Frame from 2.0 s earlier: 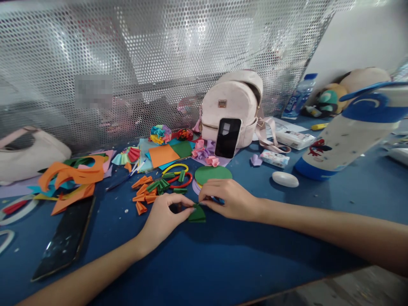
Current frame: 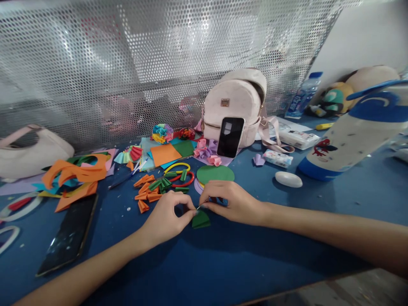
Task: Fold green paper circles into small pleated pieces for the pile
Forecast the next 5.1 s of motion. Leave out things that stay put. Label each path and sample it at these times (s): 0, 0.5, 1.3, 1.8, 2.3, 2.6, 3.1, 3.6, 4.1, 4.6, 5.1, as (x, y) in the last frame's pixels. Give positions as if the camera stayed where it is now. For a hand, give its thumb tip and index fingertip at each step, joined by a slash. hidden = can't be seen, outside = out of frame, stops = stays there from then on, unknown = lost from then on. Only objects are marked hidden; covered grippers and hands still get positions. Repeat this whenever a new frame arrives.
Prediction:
folded green paper piece: (201, 219) (201, 220) (200, 220) (203, 220) (200, 217) (201, 219) (201, 215) (202, 212) (203, 210) (202, 213) (201, 215)
left hand: (194, 211)/(192, 219) (195, 216)/(191, 220) (197, 212)/(197, 222) (199, 214)/(198, 220) (199, 215)/(197, 218) (202, 218)/(196, 220) (191, 212)/(194, 216) (194, 207)/(197, 212) stops

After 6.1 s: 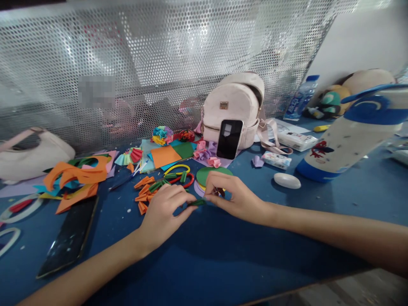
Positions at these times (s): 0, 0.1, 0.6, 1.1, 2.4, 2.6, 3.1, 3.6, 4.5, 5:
folded green paper piece: (198, 203) (196, 199) (191, 192) (192, 193) (201, 218) (200, 212) (198, 211) (199, 206) (199, 208) (197, 212)
thin needle tool with blue handle: (215, 192) (214, 190) (210, 180) (214, 210) hidden hidden hidden hidden hidden hidden
left hand: (196, 204)/(195, 204) (192, 199)/(193, 200) (184, 195)/(183, 200) (183, 193)/(185, 200) (203, 226)/(204, 221) (200, 213)/(197, 214) (201, 210)/(196, 216) (199, 205)/(194, 215) (192, 197)/(193, 207) (194, 202)/(198, 209)
right hand: (205, 194)/(212, 200) (208, 186)/(215, 194) (210, 173)/(216, 177) (202, 185)/(204, 197) (205, 211)/(205, 216) (210, 201)/(207, 206) (206, 211)/(208, 213) (207, 205)/(212, 209) (204, 186)/(202, 191) (204, 193)/(198, 194)

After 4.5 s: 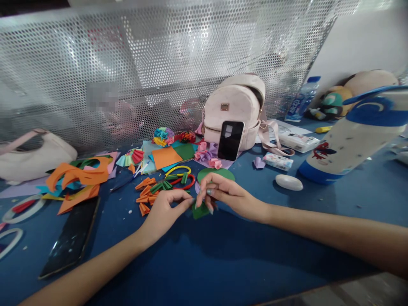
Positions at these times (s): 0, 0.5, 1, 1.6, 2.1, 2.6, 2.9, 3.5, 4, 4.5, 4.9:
folded green paper piece: (200, 210) (198, 213) (198, 214) (200, 212) (199, 218) (200, 224) stops
thin needle tool with blue handle: hidden hidden hidden (215, 198) (215, 202) (214, 203) (214, 200) (213, 203) (214, 205) (213, 208) (209, 209)
left hand: (193, 198)/(194, 208) (195, 204)/(199, 210) (197, 206)/(205, 207) (194, 200)/(191, 216) (199, 208)/(198, 214) (195, 209)/(197, 218) (198, 211)/(196, 219) (203, 222)/(191, 222) (204, 221)/(193, 221) (204, 221)/(195, 224) (204, 223)/(192, 223)
right hand: (206, 188)/(204, 192) (205, 195)/(200, 196) (204, 195)/(203, 203) (205, 196)/(203, 203) (204, 201)/(201, 206) (203, 204)/(201, 208) (203, 202)/(203, 206) (202, 206)/(202, 211) (201, 211)/(201, 215) (203, 211)/(204, 217) (202, 216)/(202, 218)

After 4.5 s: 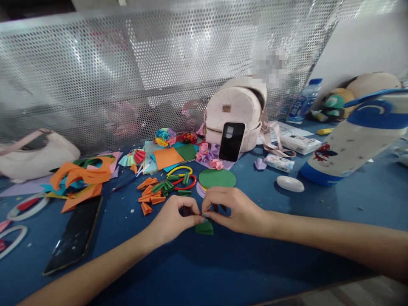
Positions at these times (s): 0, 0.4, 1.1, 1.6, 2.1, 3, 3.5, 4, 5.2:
folded green paper piece: (205, 227) (204, 225) (203, 221) (205, 220) (203, 218) (202, 210) (201, 213) (204, 212) (193, 201)
thin needle tool with blue handle: (215, 207) (211, 208) (209, 206) hidden hidden hidden hidden hidden (221, 198)
left hand: (206, 220)/(197, 223) (206, 223)/(194, 222) (199, 215)/(198, 220) (203, 218)/(201, 219) (196, 214)/(199, 217) (195, 209)/(197, 214) (195, 213)/(200, 217) (198, 212)/(198, 215) (195, 206)/(192, 199)
right hand: (205, 211)/(206, 216) (204, 215)/(204, 218) (207, 208)/(205, 214) (207, 211)/(207, 217) (205, 210)/(207, 214) (207, 205)/(207, 210) (206, 211)/(211, 213) (209, 206)/(210, 211) (208, 200)/(217, 208)

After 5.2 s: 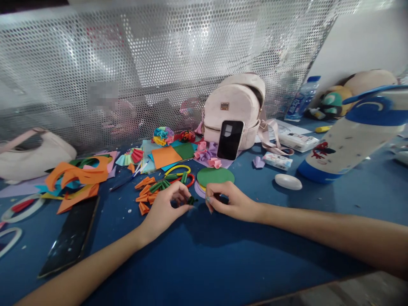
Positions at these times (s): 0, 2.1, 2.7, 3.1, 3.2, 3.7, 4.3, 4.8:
green paper circle: (215, 177) (222, 176) (204, 189) (201, 201) stops
left hand: (193, 205)/(189, 199) (208, 177)/(208, 182) (200, 188)/(198, 177) (197, 198)/(201, 191) stops
right hand: (205, 200)/(215, 208) (210, 225)/(216, 227) (212, 223)/(216, 227) (213, 187)/(211, 194) (211, 188)/(208, 194) (209, 192)/(204, 199) (209, 192)/(205, 199) (209, 190)/(206, 195)

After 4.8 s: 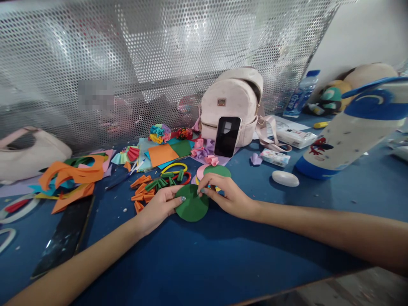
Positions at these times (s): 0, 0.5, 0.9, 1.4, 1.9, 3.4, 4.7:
green paper circle: (192, 202) (191, 202) (190, 202) (190, 201) (190, 203) (196, 213) (186, 195)
left hand: (192, 198)/(197, 191) (191, 197)/(197, 191) (191, 197)/(196, 190) (191, 198)/(194, 190) (190, 199)/(195, 190) (194, 202)/(201, 196) (183, 189)/(186, 182)
right hand: (202, 188)/(200, 194) (204, 183)/(203, 189) (205, 179)/(205, 185) (208, 176)/(206, 180) (212, 174)/(210, 179) (204, 192)/(202, 202) (205, 197)/(194, 201)

